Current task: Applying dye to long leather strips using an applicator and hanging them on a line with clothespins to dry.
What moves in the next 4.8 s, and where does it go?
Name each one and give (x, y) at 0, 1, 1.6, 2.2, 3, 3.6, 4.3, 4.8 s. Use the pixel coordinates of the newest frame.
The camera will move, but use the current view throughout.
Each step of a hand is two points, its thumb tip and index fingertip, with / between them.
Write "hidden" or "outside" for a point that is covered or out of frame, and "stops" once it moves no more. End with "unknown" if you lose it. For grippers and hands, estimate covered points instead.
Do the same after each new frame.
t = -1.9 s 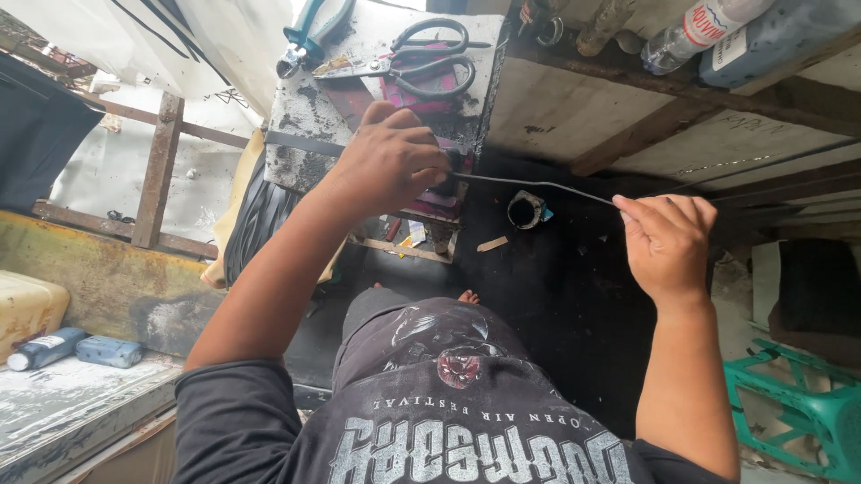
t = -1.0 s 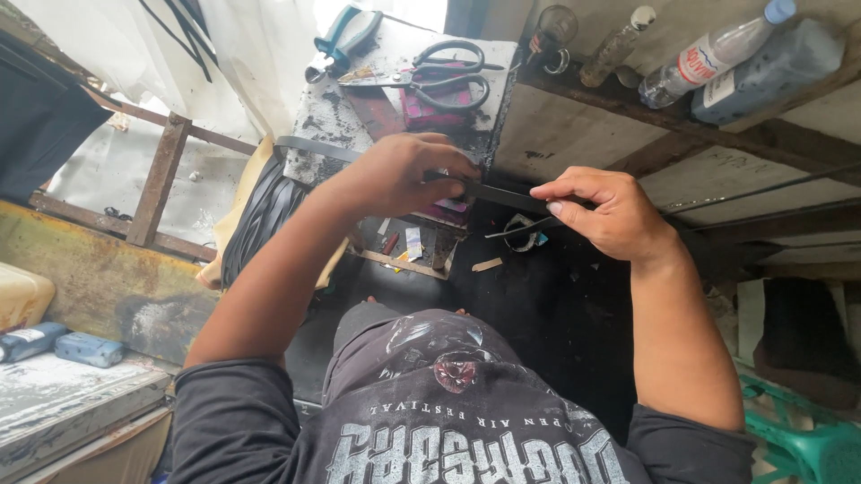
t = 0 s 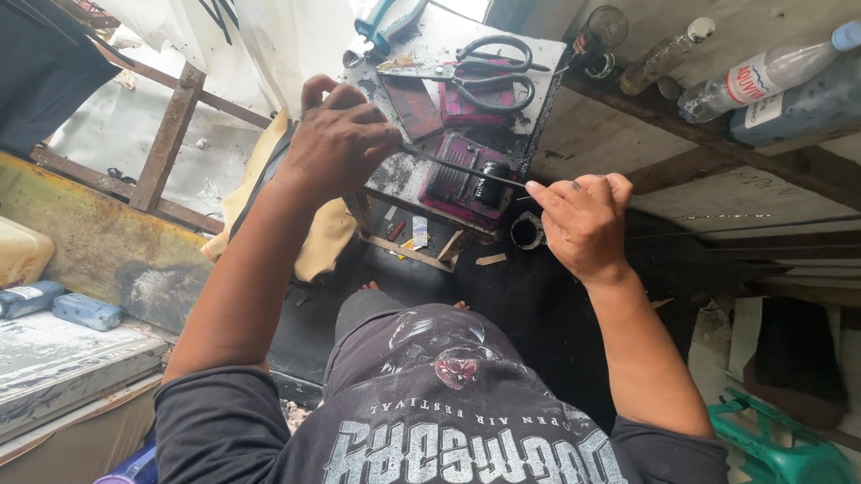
long black leather strip: (437, 160) (521, 191) (543, 205) (471, 172) (471, 165) (533, 188) (566, 211) (555, 204)
left hand: (400, 142)/(388, 153) (483, 177)/(489, 182) (525, 191)/(533, 186) (401, 152)/(406, 141) (406, 141)/(402, 145) (459, 168)/(463, 169) (519, 186)/(519, 183) (510, 191)/(519, 180)
right hand: (554, 190)/(529, 188) (639, 235)/(618, 227) (617, 225)/(600, 214) (576, 203)/(562, 195) (572, 198)/(547, 191) (634, 222)/(608, 215) (635, 231)/(614, 224) (593, 209)/(580, 198)

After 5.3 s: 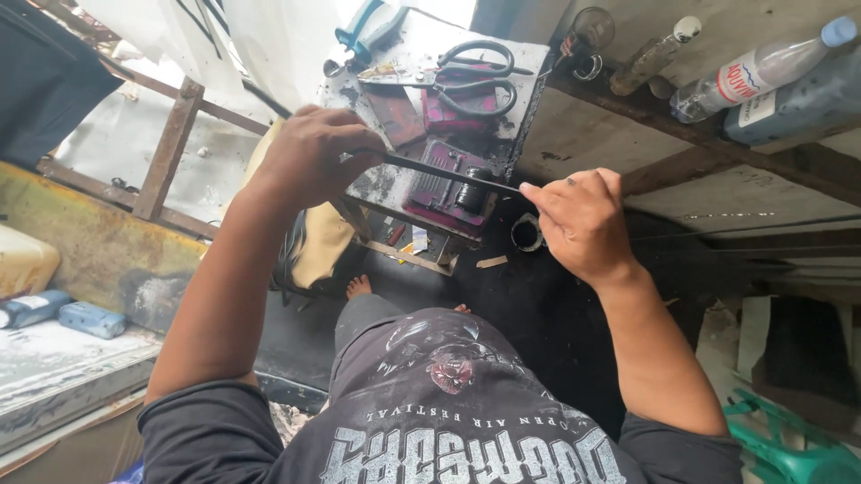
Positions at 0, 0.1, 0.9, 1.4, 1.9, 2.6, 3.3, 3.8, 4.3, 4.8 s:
long black leather strip: (457, 176) (450, 171) (502, 186) (548, 206) (572, 208) (510, 182) (428, 161) (449, 173) (513, 193) (579, 217)
left hand: (379, 155)/(383, 151) (374, 140)/(367, 155) (428, 166)/(425, 165) (466, 186)/(470, 182) (506, 172)/(507, 172) (436, 149)/(450, 146) (331, 124)/(315, 143) (354, 140)/(350, 147) (405, 158)/(404, 168) (467, 186)/(471, 186)
right hand: (543, 201)/(525, 191) (539, 191)/(514, 189) (588, 210)/(564, 206) (628, 230)/(609, 225) (625, 228)/(610, 217) (574, 204)/(559, 192) (519, 187)/(498, 180) (540, 199)/(517, 191) (599, 222)/(572, 214) (654, 248)/(629, 237)

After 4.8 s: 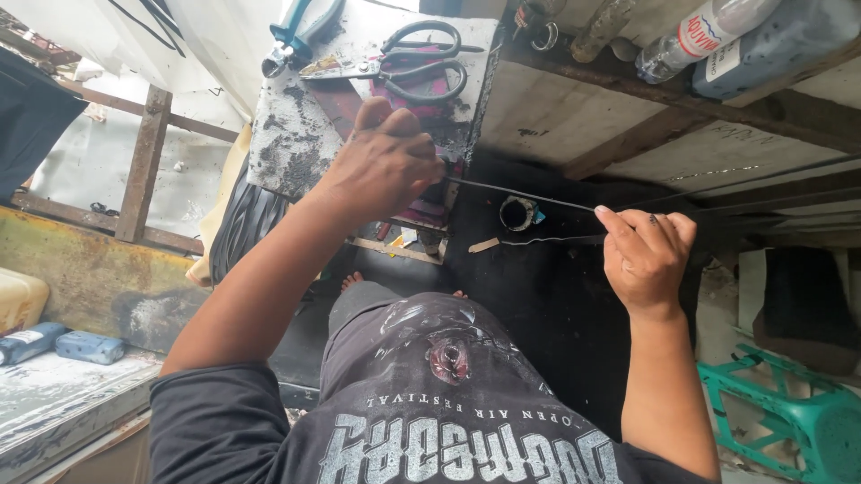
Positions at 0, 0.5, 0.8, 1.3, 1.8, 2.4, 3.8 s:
long black leather strip: (545, 199) (558, 202) (590, 214) (632, 222) (628, 207) (592, 194) (764, 362)
left hand: (428, 179)/(432, 179) (433, 177)/(425, 179) (447, 181)/(449, 186) (485, 185)/(488, 175) (455, 156)/(456, 163) (427, 151)/(431, 165) (797, 368)/(811, 370)
right hand: (624, 222)/(598, 214) (644, 220)/(613, 219) (666, 234)/(638, 231) (703, 245)/(690, 236) (697, 216)/(679, 210) (651, 197)/(635, 194) (762, 336)/(751, 321)

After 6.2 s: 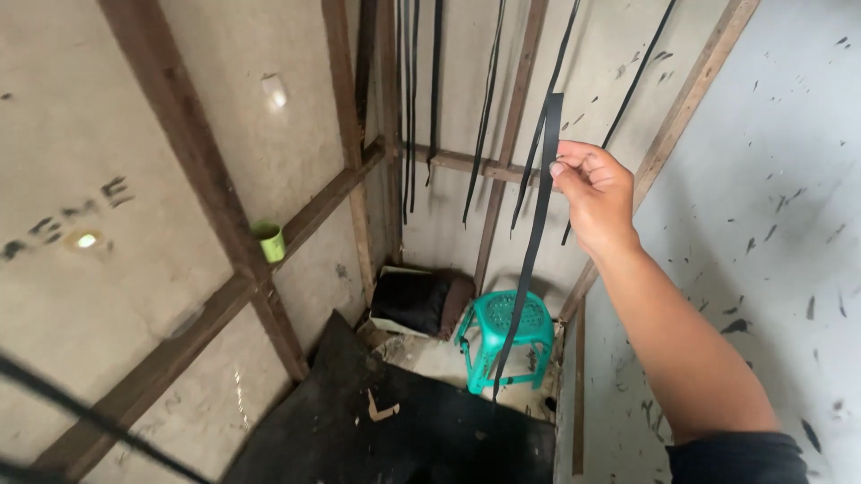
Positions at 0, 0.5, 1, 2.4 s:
long black leather strip: (533, 249) (544, 180) (593, 132) (698, 57)
right hand: (555, 169)/(559, 148) (588, 94)/(594, 80) (645, 46)/(647, 27) outside

